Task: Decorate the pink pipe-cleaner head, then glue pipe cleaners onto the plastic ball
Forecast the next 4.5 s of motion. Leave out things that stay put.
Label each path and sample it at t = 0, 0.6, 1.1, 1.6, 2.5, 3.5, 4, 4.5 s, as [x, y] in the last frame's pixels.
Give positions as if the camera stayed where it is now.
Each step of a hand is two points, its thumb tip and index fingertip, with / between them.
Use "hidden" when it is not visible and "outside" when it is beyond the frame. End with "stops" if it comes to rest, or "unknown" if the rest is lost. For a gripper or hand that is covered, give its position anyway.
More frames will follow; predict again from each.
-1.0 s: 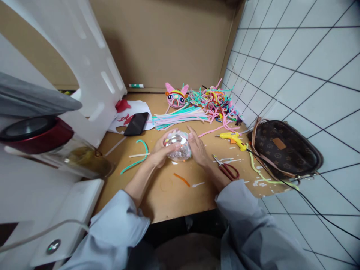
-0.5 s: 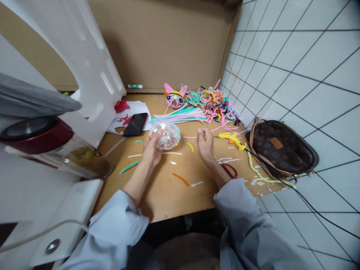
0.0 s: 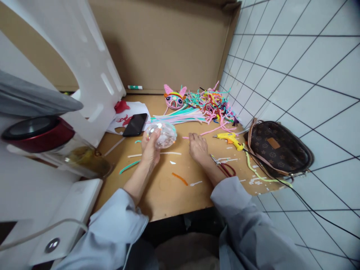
clear plastic ball: [163, 135] [162, 136] [162, 136] [163, 136] [173, 140] [178, 144] stops
pink pipe cleaner: [207, 133] [209, 129] [221, 87] hidden hidden hidden hidden hidden
left hand: [160, 129]/[157, 126] [160, 130]/[156, 127] [160, 131]/[156, 128] [160, 131]/[157, 129] [172, 137]/[169, 130] [178, 143]/[176, 131] [177, 142]/[176, 131] [179, 145]/[178, 132]
right hand: [192, 142]/[189, 137] [192, 133]/[188, 133] [215, 119]/[210, 116] [203, 111]/[202, 113] [201, 107]/[202, 104] [200, 115]/[198, 115] [173, 112]/[168, 111] [195, 81]/[190, 78]

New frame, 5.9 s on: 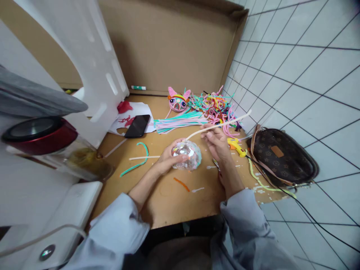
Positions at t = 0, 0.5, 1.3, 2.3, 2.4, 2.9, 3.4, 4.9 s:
long cream pipe cleaner: [218, 126] [228, 121] [230, 116] [219, 103] [206, 105] [194, 126] stops
yellow hot glue gun: [236, 146] [236, 146] [236, 146] [236, 146] [236, 146] [230, 142] [230, 142] [211, 132]
left hand: [188, 157]/[186, 141] [194, 168]/[189, 144] [190, 166]/[187, 145] [188, 162]/[184, 143] [188, 163]/[185, 144] [190, 163]/[186, 144] [188, 161]/[184, 143] [186, 166]/[183, 145]
right hand: [206, 133]/[206, 128] [194, 139]/[194, 139] [201, 135]/[197, 135] [195, 140]/[193, 141] [193, 142]/[191, 143] [224, 142]/[231, 138] [229, 146]/[235, 141] [210, 139]/[212, 135]

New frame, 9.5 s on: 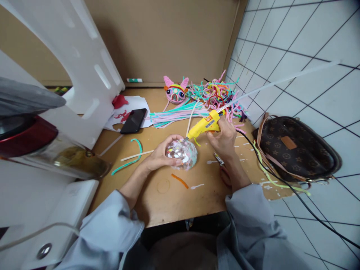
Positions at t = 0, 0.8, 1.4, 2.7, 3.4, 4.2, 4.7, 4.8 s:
long cream pipe cleaner: [191, 117] [191, 117] [191, 117] [191, 117] hidden [217, 116] [250, 87] [241, 75]
yellow hot glue gun: [205, 124] [206, 125] [219, 119] [219, 134] stops
left hand: [183, 164]/[182, 141] [182, 164]/[182, 141] [182, 164]/[182, 140] [171, 155]/[175, 133] [181, 165]/[184, 142] [183, 163]/[183, 141] stops
right hand: [210, 131]/[210, 126] [211, 131]/[212, 129] [217, 129]/[221, 124] [196, 149]/[193, 148] unknown

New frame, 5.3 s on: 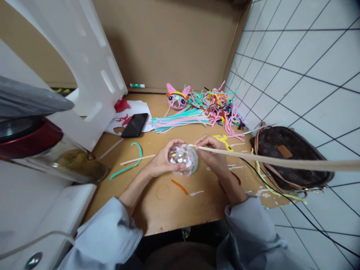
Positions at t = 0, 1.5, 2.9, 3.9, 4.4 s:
long cream pipe cleaner: [262, 159] [254, 155] [253, 155] [250, 189] [244, 188]
left hand: [186, 168]/[183, 145] [186, 168]/[185, 146] [187, 167]/[189, 151] stops
right hand: [195, 147]/[199, 150] [193, 150]/[188, 151] [190, 153]/[186, 154] [191, 156]/[189, 158] [190, 157]/[189, 159]

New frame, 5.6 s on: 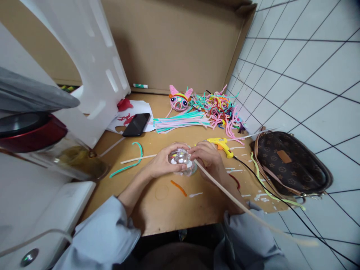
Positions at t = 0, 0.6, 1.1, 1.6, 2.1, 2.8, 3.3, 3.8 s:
long cream pipe cleaner: [242, 206] [234, 210] [241, 209] [243, 208] [243, 210] [241, 205] [237, 197] [228, 193]
left hand: [186, 167]/[189, 151] [186, 167]/[186, 146] [186, 167]/[186, 149] [186, 167]/[186, 148] [187, 167]/[186, 146] [188, 166]/[189, 149] [191, 180]/[188, 148] [189, 172]/[188, 146]
right hand: [194, 157]/[191, 163] [193, 157]/[191, 162] [193, 157]/[191, 163] [194, 157]/[192, 163] [193, 157]/[192, 163] [192, 157]/[191, 162] [193, 156]/[190, 160] [193, 155]/[187, 154]

